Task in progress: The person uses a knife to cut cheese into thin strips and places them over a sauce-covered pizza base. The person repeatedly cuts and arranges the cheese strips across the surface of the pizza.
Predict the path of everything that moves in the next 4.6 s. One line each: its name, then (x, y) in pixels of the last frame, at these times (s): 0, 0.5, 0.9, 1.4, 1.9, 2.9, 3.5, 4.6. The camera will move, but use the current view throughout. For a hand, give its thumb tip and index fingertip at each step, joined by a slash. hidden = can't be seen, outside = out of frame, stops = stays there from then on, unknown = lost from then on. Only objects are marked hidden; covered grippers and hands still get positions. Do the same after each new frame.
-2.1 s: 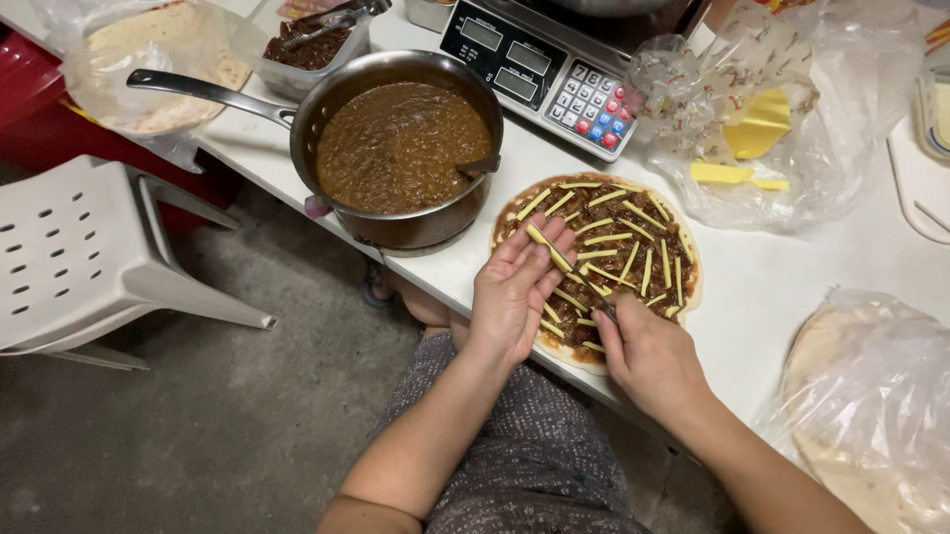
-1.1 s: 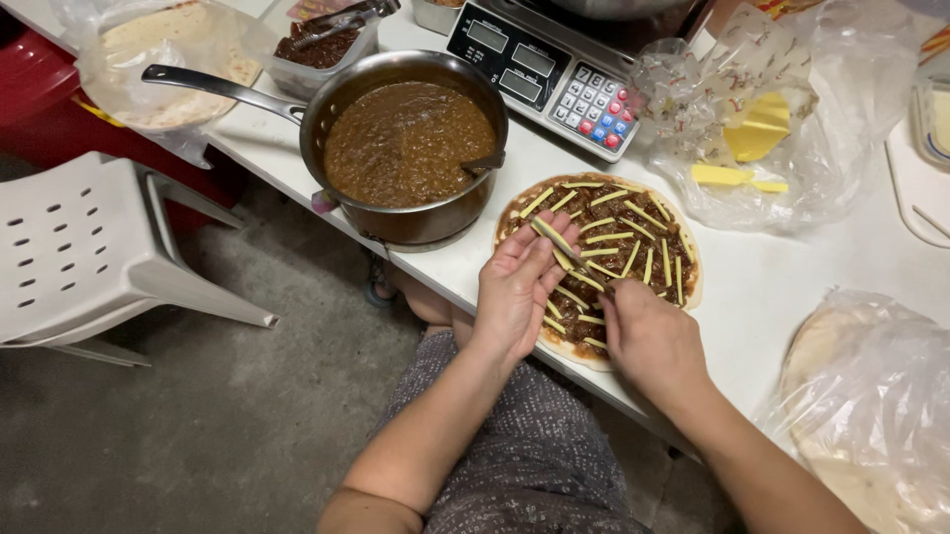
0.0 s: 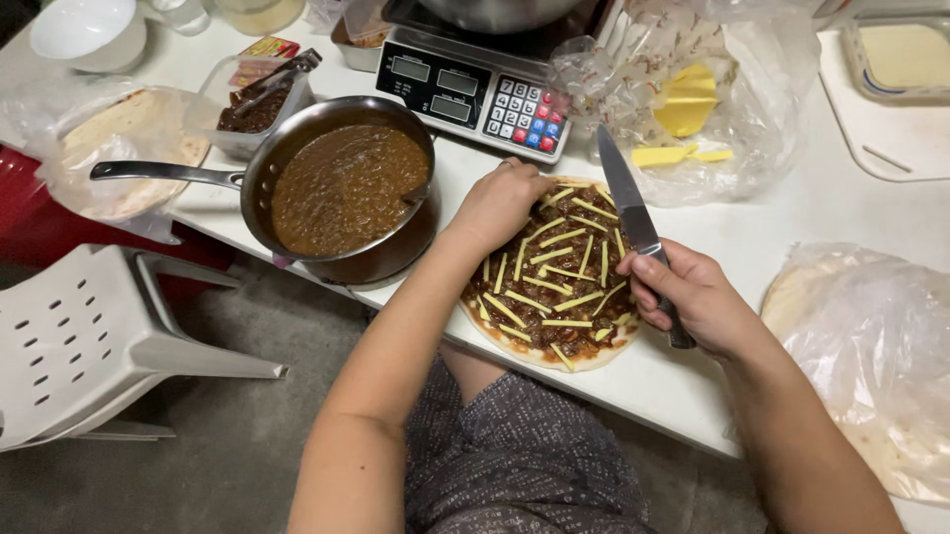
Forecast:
kitchen knife with dark handle: (643, 237) (613, 259) (584, 272) (586, 271) (591, 254) (614, 239) (595, 284) (612, 264)
long thin cheese strip: (519, 227) (521, 212) (535, 221) (538, 221) (545, 224) hidden hidden hidden
left hand: (526, 197)/(549, 183) (514, 200)/(526, 185) (531, 222)/(532, 192) (536, 222)/(538, 193) (535, 220)/(539, 194) (495, 204)/(520, 168) (534, 223)/(548, 199) (480, 233)/(493, 229)
right hand: (638, 261)/(625, 274) (607, 281)/(601, 290) (583, 294)/(592, 286) (584, 290)/(596, 279) (598, 274)/(615, 278) (619, 264)/(633, 264) (602, 312)/(587, 326) (616, 293)/(600, 304)

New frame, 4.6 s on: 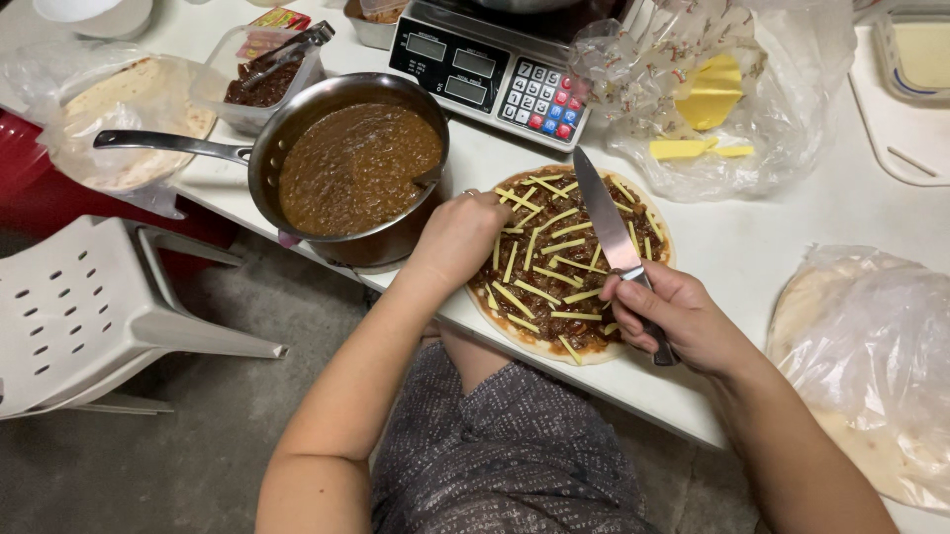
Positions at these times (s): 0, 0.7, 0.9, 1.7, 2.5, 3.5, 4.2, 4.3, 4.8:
kitchen knife with dark handle: (623, 258) (661, 258) (659, 261) (690, 250) (622, 247) (734, 194) (628, 255) (606, 274) (590, 300)
small yellow cheese piece: (735, 150) (735, 150) (720, 150) (661, 148) (567, 170) (669, 133) hidden hidden hidden
short yellow cheese slice: hidden hidden hidden hidden hidden (719, 110) (691, 148) stops
left hand: (488, 221)/(501, 217) (701, 170)/(711, 168) (734, 158)/(733, 158) (649, 147)/(666, 134) (577, 186)/(580, 160) (680, 145)/(682, 139) (583, 188)/(609, 159) (555, 214)/(577, 184) (525, 248)/(534, 226)
right hand: (625, 288)/(608, 298) (642, 287)/(627, 279) (641, 285)/(627, 278) (667, 271)/(654, 263) (618, 270)/(630, 268) (720, 213)/(730, 217) (628, 283)/(615, 293) (612, 306)/(600, 321) (601, 326)/(592, 341)

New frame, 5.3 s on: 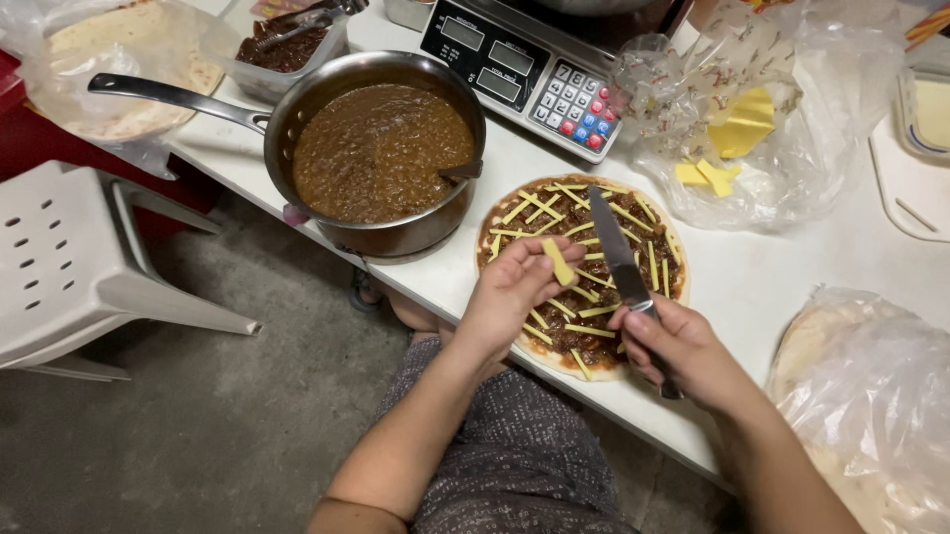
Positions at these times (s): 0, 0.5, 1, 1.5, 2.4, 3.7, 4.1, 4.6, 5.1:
kitchen knife with dark handle: (632, 288) (596, 301) (593, 298) (593, 302) (632, 271) (601, 284) (608, 275) (597, 298) (617, 284)
small yellow cheese piece: (560, 263) (545, 247) (545, 251) (539, 247) hidden (556, 224) (560, 225) (537, 222) (538, 241)
left hand: (549, 258)/(565, 244) (543, 248)/(550, 224) (544, 250)/(552, 227) (540, 242)/(548, 224) (514, 262)/(517, 250) (557, 231)/(560, 198) (559, 232)/(562, 201) (541, 232)/(553, 214) (522, 274)/(523, 265)
right hand: (627, 319)/(614, 330) (594, 322)/(604, 312) (592, 316)/(609, 317) (593, 326)/(583, 335) (630, 303)/(616, 312) (600, 307)/(613, 304) (609, 296)/(619, 289) (602, 328)/(588, 338) (618, 315)/(601, 324)

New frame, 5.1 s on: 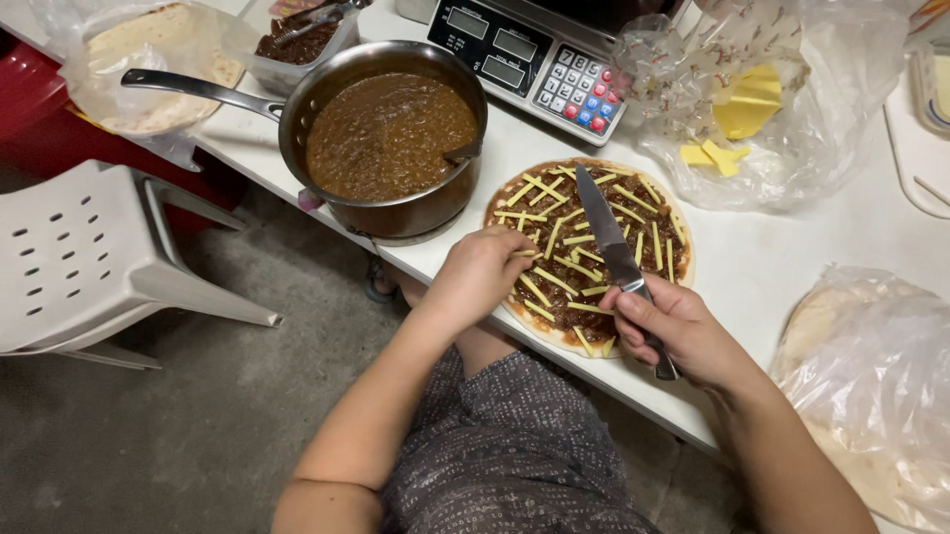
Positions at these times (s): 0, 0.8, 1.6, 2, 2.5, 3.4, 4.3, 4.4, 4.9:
kitchen knife with dark handle: (623, 268) (641, 260) (601, 276) (603, 268) (637, 264) (656, 253) stops
small yellow cheese piece: (544, 225) (546, 255) (551, 217) (553, 218) hidden hidden hidden hidden hidden
left hand: (528, 259)/(530, 250) (543, 245)/(560, 230) (554, 223)/(554, 188) (551, 219)/(556, 190) (539, 256)/(547, 245) (586, 351)/(600, 311) (593, 345)/(595, 313) stops
right hand: (624, 299)/(608, 309) (635, 292)/(620, 300) (598, 302)/(609, 292) (604, 288)/(616, 280) (630, 278)/(642, 272) (646, 275)/(655, 276) stops

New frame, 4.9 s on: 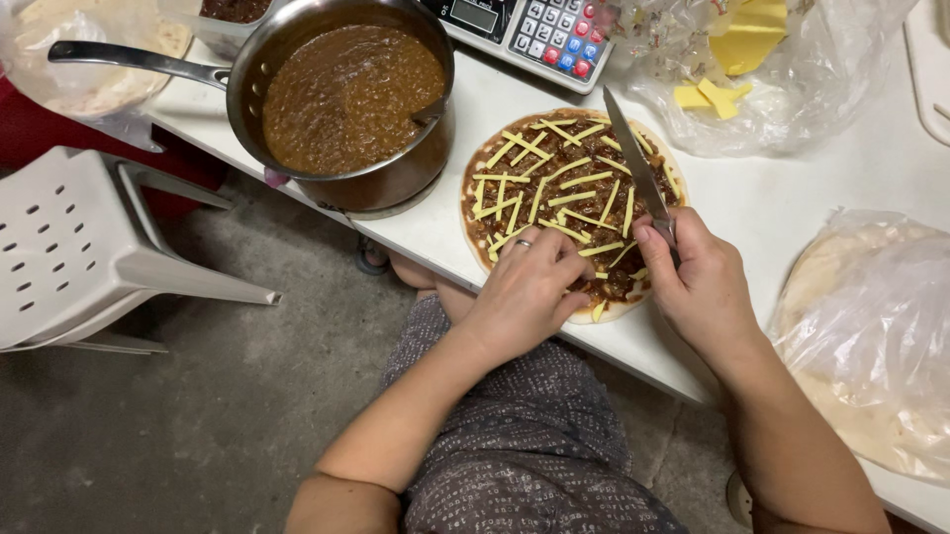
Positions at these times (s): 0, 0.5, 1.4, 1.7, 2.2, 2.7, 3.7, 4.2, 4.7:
kitchen knife with dark handle: (655, 206) (660, 206) (664, 204) (666, 204) (624, 262) (627, 256) (857, 149) (855, 152) (650, 197)
short yellow cheese slice: (717, 98) (717, 98) (717, 98) (717, 98) (717, 98) (717, 98) (717, 98) (655, 112) (604, 124)
left hand: (586, 303)/(586, 275) (593, 328)/(593, 311) (613, 290)/(607, 289) (612, 275)/(607, 271) (563, 208)/(580, 175) (556, 210)/(564, 194) (639, 141)/(674, 126) (695, 109)/(700, 104) (599, 128)/(612, 110)
right hand: (644, 231)/(648, 229) (647, 229)/(652, 229) (650, 229)/(655, 229) (650, 231)/(652, 231) (632, 295)/(612, 308) (637, 284)/(617, 296) (820, 173)/(788, 174) (819, 174)/(788, 173) (642, 217)/(651, 229)

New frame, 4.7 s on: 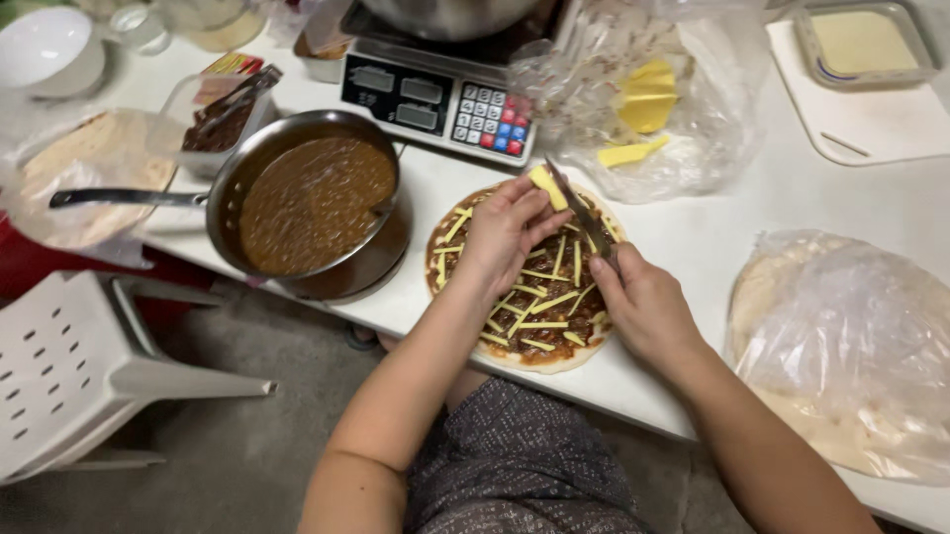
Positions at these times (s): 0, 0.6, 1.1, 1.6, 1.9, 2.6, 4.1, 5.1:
kitchen knife with dark handle: (601, 245) (590, 241) (673, 194) (672, 205) (588, 265) (573, 273) (632, 226) (593, 295)
short yellow cheese slice: (548, 187) (533, 183) (601, 143) (572, 171) (553, 190) (506, 235) hidden hidden
left hand: (545, 190)/(554, 173) (540, 195)/(544, 172) (606, 155)/(610, 140) (627, 141)/(633, 109) (530, 207)/(542, 171) (509, 240)/(509, 211) (570, 329)/(563, 309) (516, 254)/(523, 223)
right hand: (596, 264)/(609, 273) (589, 264)/(603, 268) (667, 216)/(678, 221) (657, 226)/(658, 234) (590, 287)/(578, 298) (574, 296)/(586, 289) (624, 243)/(635, 240) (601, 321)/(590, 334)

